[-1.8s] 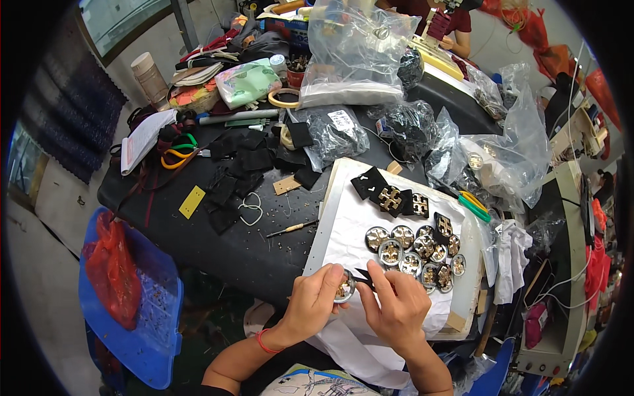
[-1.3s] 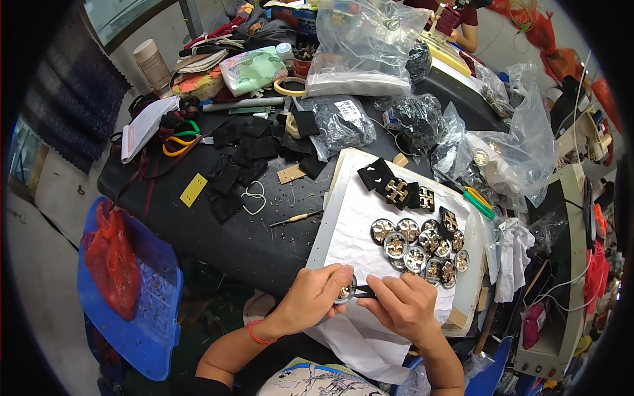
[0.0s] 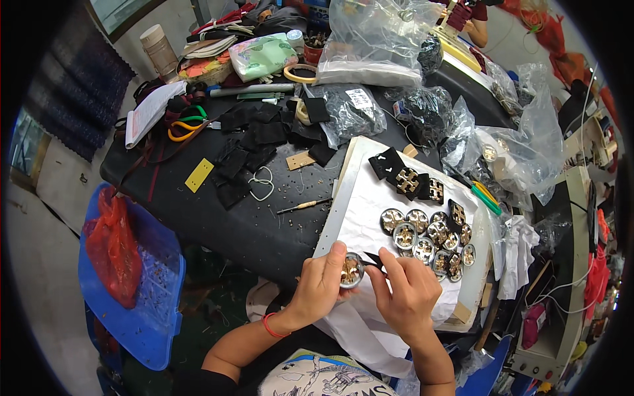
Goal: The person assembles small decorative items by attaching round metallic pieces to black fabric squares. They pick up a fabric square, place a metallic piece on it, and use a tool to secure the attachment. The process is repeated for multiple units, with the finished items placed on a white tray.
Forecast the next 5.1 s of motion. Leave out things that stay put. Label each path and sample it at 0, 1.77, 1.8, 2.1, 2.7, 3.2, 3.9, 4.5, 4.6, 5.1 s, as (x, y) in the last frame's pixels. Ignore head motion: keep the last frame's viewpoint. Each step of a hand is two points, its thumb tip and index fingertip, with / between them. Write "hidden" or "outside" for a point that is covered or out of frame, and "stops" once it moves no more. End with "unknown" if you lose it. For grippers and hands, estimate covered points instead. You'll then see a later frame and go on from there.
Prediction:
red-handled snips: (378, 264) (383, 278) (383, 279) (391, 275) (391, 269) (402, 298) (400, 277) (401, 263) (397, 263) (396, 273)
round metal emblem: (350, 270) (358, 280) (357, 280) (365, 270) (359, 271) (372, 286) (364, 284) (363, 272) (360, 273) hidden
black fabric square: hidden (296, 179) (323, 204) (368, 255) (357, 267) (377, 274) (364, 274) (361, 270) stops
left hand: (338, 241)/(357, 276) (265, 179)/(271, 166) (292, 199)/(302, 187) (348, 259)/(358, 248) (358, 278)/(364, 260) (360, 268)/(372, 265) (358, 275)/(369, 265) (357, 285)/(361, 255) (355, 283)/(359, 254) (358, 278)/(361, 256)
right hand: (371, 272)/(383, 254) (359, 290)/(370, 278) (357, 289)/(366, 276) (368, 278)/(373, 265) (368, 276)/(376, 255) (378, 291)/(384, 277) (373, 286)/(379, 270) (386, 270)/(380, 268) (383, 270)/(377, 268) (372, 271)/(375, 260)

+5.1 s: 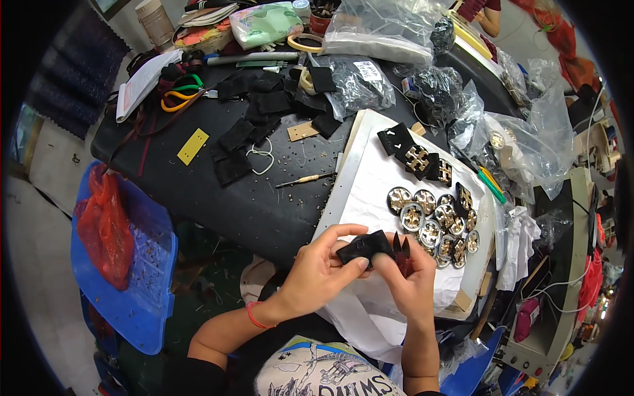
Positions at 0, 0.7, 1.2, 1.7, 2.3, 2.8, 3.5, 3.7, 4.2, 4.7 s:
red-handled snips: (402, 255) (402, 250) (401, 247) (391, 250) (435, 224) (444, 223) (399, 248) (393, 260) (397, 272) (390, 238)
black fabric square: (366, 249) (360, 270) (361, 253) (364, 254) (390, 161) (382, 160) stops
round metal emblem: (412, 217) (412, 217) (412, 217) (412, 217) (412, 213) (422, 214) (361, 248) (361, 248) (367, 255) (352, 242)
left hand: (364, 260)/(366, 236) (350, 273)/(350, 260) (362, 267)/(363, 240) (366, 271)/(360, 236) (393, 169)/(381, 147) (393, 198)/(387, 168) (361, 226)/(357, 259) (364, 228)/(352, 252) (372, 238)/(367, 252) (330, 214)/(372, 225)
right hand: (378, 253)/(381, 240) (371, 274)/(366, 254) (372, 249)/(373, 241) (366, 255)/(365, 248) (418, 217)/(434, 202) (431, 214)/(435, 209) (386, 252)/(401, 229) (384, 264)/(398, 243) (376, 264)/(386, 249) (380, 247)/(395, 226)

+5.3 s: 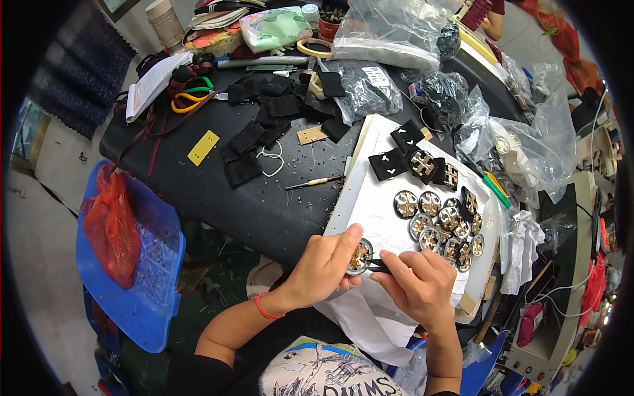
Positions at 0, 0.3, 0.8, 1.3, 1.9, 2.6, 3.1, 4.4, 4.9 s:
red-handled snips: (382, 266) (389, 271) (397, 286) (383, 271) (400, 251) (402, 259) (405, 272) (404, 267) (400, 256)
round metal emblem: (359, 256) (359, 262) (366, 284) (355, 266) (370, 257) (382, 247) (368, 270) (371, 281) (367, 263)
black fabric square: (247, 138) (247, 138) (250, 135) (328, 177) (374, 242) (379, 236) (376, 256) (370, 271) (366, 258)
left hand: (353, 223)/(361, 266) (356, 230)/(364, 270) (261, 146)/(253, 135) (309, 183)/(310, 174) (358, 248)/(367, 233) (361, 251)/(366, 237) (356, 257)/(370, 250) (367, 282)/(375, 263) (356, 270)/(358, 243)
right hand: (377, 275)/(387, 255) (368, 280)/(380, 253) (354, 294)/(374, 274) (357, 272)/(366, 258) (375, 259)/(378, 247) (376, 262)/(397, 249) (377, 272)/(385, 260) (378, 275)/(378, 266) (377, 266)/(376, 264)

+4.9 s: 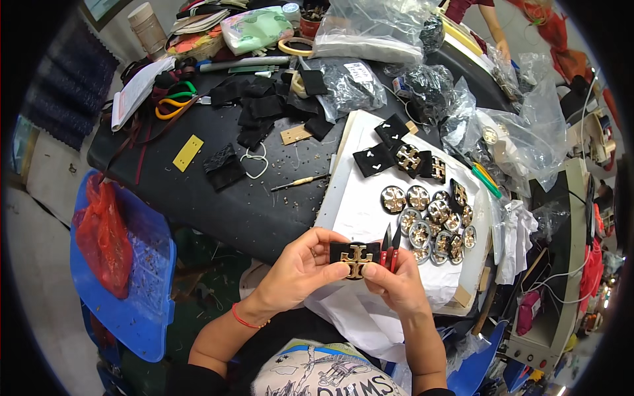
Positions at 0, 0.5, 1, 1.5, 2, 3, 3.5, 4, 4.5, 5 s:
red-handled snips: (389, 252) (377, 277) (392, 250) (389, 265) (388, 251) (381, 267) (396, 273) (399, 268) (402, 264) (405, 260)
round metal emblem: (356, 261) hidden hidden hidden hidden hidden (369, 256) (365, 254) (382, 157) (376, 170)
black fabric square: (355, 256) (354, 239) (360, 271) (356, 263) (353, 263) (343, 257) (367, 255) (362, 253) (382, 158) (374, 171)
round metal emblem: (409, 222) (409, 222) (409, 222) (409, 222) (409, 222) (409, 222) (409, 222) (409, 222) (405, 221) (384, 233)
left hand: (345, 269)/(347, 241) (344, 247)/(352, 235) (349, 274)/(352, 257) (353, 269)/(356, 246) (355, 273)/(364, 247) (358, 261)/(357, 241) (354, 251)/(364, 233) (356, 251)/(362, 224) (372, 153)/(373, 132) (380, 211)/(389, 235)
right hand: (367, 264)/(365, 261) (358, 273)/(361, 251) (360, 258)/(373, 255) (364, 248)/(370, 249) (367, 265)/(360, 249) (365, 257)/(366, 249) (364, 283)/(376, 230) (383, 276)/(370, 235) (400, 233)/(416, 209) (387, 249)/(407, 219)

